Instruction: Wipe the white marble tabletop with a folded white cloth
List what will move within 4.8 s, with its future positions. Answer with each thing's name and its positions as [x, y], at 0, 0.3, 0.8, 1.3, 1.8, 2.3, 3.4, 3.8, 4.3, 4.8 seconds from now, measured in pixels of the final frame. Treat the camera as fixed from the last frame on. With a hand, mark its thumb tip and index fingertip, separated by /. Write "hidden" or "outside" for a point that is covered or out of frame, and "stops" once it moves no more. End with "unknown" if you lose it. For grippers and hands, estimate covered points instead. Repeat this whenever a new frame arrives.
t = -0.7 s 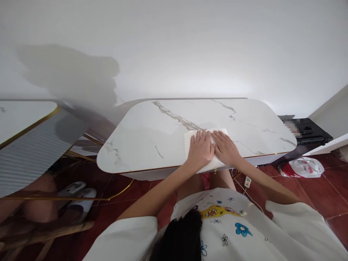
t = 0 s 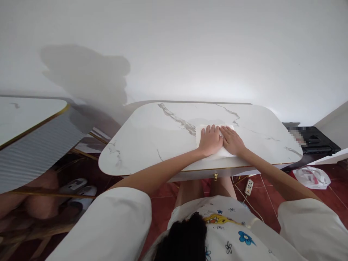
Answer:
folded white cloth: [216, 141] [216, 130] [211, 115] [216, 110] [219, 115] [218, 124] [221, 149] [223, 152] [225, 141] [217, 123]
left hand: [219, 135]/[219, 127] [217, 124]/[219, 120] [213, 110]/[215, 108] [217, 105]/[220, 103] [219, 110]/[221, 106] [221, 118]/[223, 114] [225, 142]/[223, 132] [228, 146]/[225, 135] [229, 136]/[229, 128] [219, 118]/[221, 115]
right hand: [223, 137]/[219, 128] [221, 125]/[217, 118] [216, 112]/[214, 106] [220, 107]/[219, 103] [222, 112]/[221, 107] [224, 120]/[223, 113] [228, 143]/[224, 133] [231, 148]/[226, 136] [232, 137]/[228, 128] [223, 119]/[218, 113]

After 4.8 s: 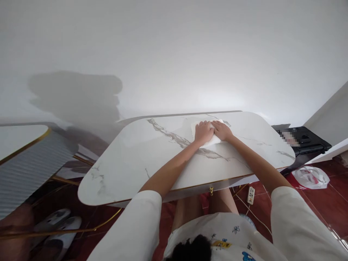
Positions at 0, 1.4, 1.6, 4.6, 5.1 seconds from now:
folded white cloth: [209, 133] [211, 121] [214, 124] [219, 137] [218, 137]
left hand: [211, 128]/[212, 125] [212, 115]/[212, 111] [215, 119]/[214, 114] [221, 133]/[218, 126] [221, 133]/[219, 126]
right hand: [214, 128]/[210, 123] [215, 117]/[213, 112] [217, 120]/[215, 114] unknown

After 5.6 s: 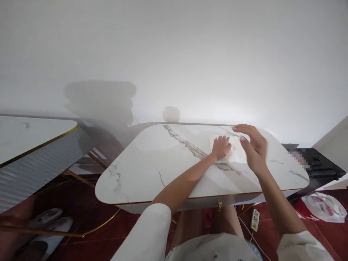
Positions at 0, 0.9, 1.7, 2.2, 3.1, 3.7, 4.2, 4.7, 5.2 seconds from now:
folded white cloth: [228, 149] [223, 136] [229, 136] [231, 147] [242, 174] [236, 150] [226, 139] [225, 134] [230, 135]
left hand: [229, 143]/[230, 139] [223, 130]/[223, 127] [230, 131]/[230, 127] [233, 141]/[232, 136] [249, 169]/[245, 155] [240, 144]/[240, 141] [229, 133]/[230, 130] [229, 128]/[227, 125] [234, 130]/[233, 126]
right hand: [236, 143]/[228, 136] [226, 129]/[222, 128] [233, 131]/[230, 128] [236, 140]/[232, 137] [247, 165]/[240, 156] [242, 144]/[237, 140] [232, 133]/[227, 132] [230, 128]/[225, 126] [236, 130]/[232, 127]

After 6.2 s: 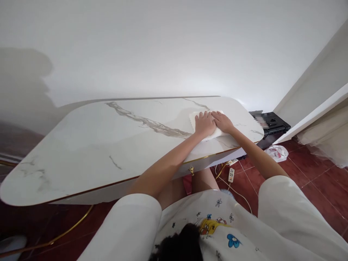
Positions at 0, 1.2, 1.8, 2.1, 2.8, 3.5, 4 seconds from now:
folded white cloth: [209, 126] [217, 125] [208, 112] [205, 108] [206, 106] [212, 118] [220, 129]
left hand: [212, 119]/[211, 113] [221, 118]/[219, 113] [209, 105]/[209, 102] [208, 102]/[207, 99] [209, 100]/[208, 97] [216, 112]/[214, 107] [226, 123]/[221, 116]
right hand: [214, 118]/[208, 116] [222, 118]/[216, 114] [212, 105]/[208, 103] [210, 102]/[206, 99] [211, 100]/[207, 98] [217, 111]/[212, 108] [225, 123]/[220, 117]

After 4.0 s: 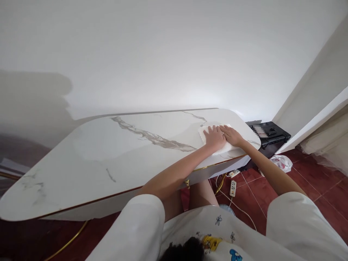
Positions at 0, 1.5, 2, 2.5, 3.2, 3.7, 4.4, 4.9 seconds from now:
folded white cloth: [217, 139] [210, 122] [207, 118] [209, 119] [214, 128] [220, 136] [232, 144] [226, 134]
left hand: [222, 134]/[218, 127] [213, 116]/[211, 113] [210, 112]/[208, 109] [212, 114]/[211, 110] [218, 122]/[216, 118] [225, 130]/[221, 125] [237, 138]/[231, 130] [230, 128]/[227, 122]
right hand: [222, 133]/[217, 128] [214, 117]/[210, 113] [212, 112]/[207, 110] [214, 113]/[210, 111] [220, 121]/[214, 118] [225, 130]/[220, 125] [236, 136]/[229, 131] [231, 127]/[225, 122]

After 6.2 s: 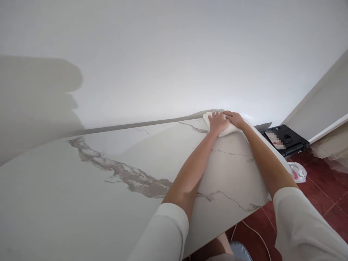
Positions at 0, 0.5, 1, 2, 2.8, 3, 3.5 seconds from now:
folded white cloth: [221, 124] [222, 124] [229, 136] [258, 161] [228, 129] [225, 126] [230, 122]
left hand: [227, 119]/[223, 112] [228, 119]/[224, 115] [235, 130]/[233, 124] [268, 156]/[260, 144] [233, 124]/[230, 119] [231, 120]/[227, 115] [235, 116]/[231, 112]
right hand: [227, 117]/[221, 113] [228, 118]/[222, 114] [237, 129]/[231, 124] [264, 151]/[254, 144] [235, 122]/[228, 118] [232, 119]/[225, 115] [236, 115]/[230, 112]

